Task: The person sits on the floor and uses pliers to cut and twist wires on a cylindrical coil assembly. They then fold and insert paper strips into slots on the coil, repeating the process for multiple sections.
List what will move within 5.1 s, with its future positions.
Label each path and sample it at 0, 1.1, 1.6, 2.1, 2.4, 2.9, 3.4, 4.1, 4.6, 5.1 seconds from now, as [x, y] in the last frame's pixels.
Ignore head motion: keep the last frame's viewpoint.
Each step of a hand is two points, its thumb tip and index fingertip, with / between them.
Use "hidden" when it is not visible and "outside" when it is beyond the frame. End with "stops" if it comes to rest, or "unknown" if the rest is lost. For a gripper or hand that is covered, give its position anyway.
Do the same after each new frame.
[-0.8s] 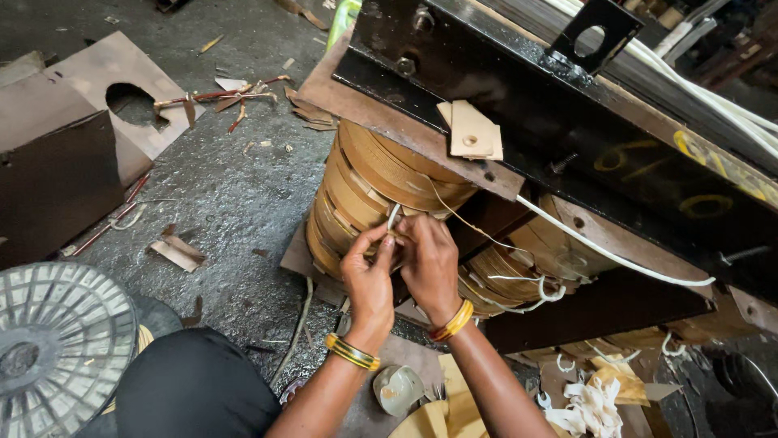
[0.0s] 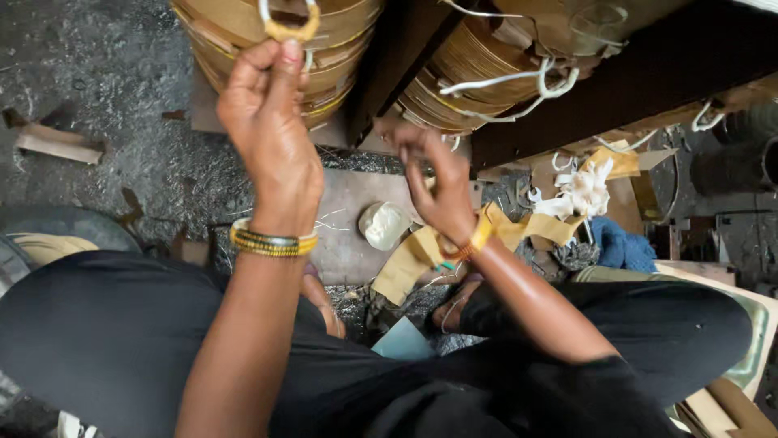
short tan crepe paper strip: hidden [456, 206] [496, 244] [554, 259] [589, 283] [623, 304] [602, 316] [600, 317] [598, 323] [588, 326]
long crumpled tan crepe paper ribbon: [501, 231] [501, 231] [487, 211] [491, 223] [516, 224] [479, 238] [471, 220] stops
left hand: [288, 53]/[286, 48] [428, 196]/[430, 196] [460, 248]/[459, 246] [507, 256]/[499, 252] [521, 248]/[514, 252] [537, 244]/[546, 226] [578, 282]/[584, 272] [568, 299]/[577, 278] [576, 293]/[577, 288] [548, 293]/[569, 289]
right hand: [413, 157]/[406, 144] [394, 277]/[381, 267] [520, 235]/[520, 228] [608, 245]/[609, 249] [673, 282]/[670, 275] [700, 336]/[697, 324] [660, 333]/[656, 322] [636, 353]/[637, 339] [632, 342]/[633, 337] [632, 358]/[627, 337]

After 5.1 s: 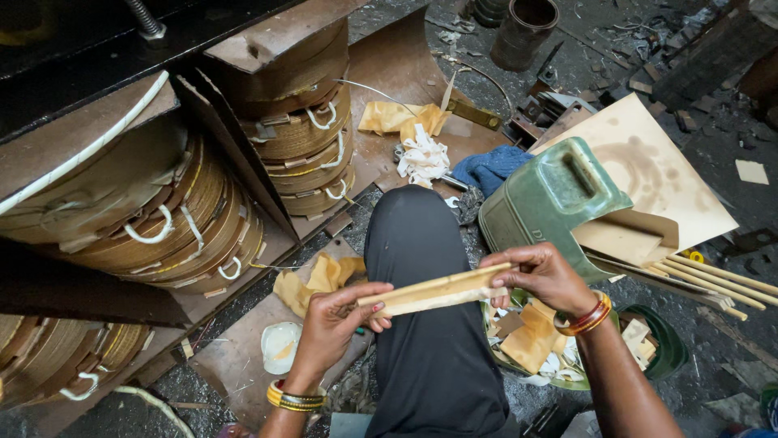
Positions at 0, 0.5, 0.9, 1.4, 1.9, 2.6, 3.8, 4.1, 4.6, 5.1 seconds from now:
short tan crepe paper strip: [435, 292] [437, 288] [441, 275] [479, 260] [295, 350] [200, 381] [202, 415] [208, 418] [208, 383] [188, 347]
left hand: [374, 303]/[387, 284] [363, 314]/[393, 297] [400, 308]/[404, 288] [422, 313]/[425, 308] [256, 408]/[260, 385] [187, 392]/[198, 367] [176, 373]/[185, 360] [176, 375]/[188, 361] [143, 373]/[136, 366] [100, 367]/[106, 364]
right hand: [498, 278]/[481, 265] [504, 273]/[489, 271] [493, 254]/[489, 242] [406, 269]/[393, 233] [389, 237]/[388, 200] [298, 358]/[291, 327] [254, 365]/[219, 367] [233, 358]/[187, 369] [192, 350]/[192, 355] [189, 349]/[190, 354]

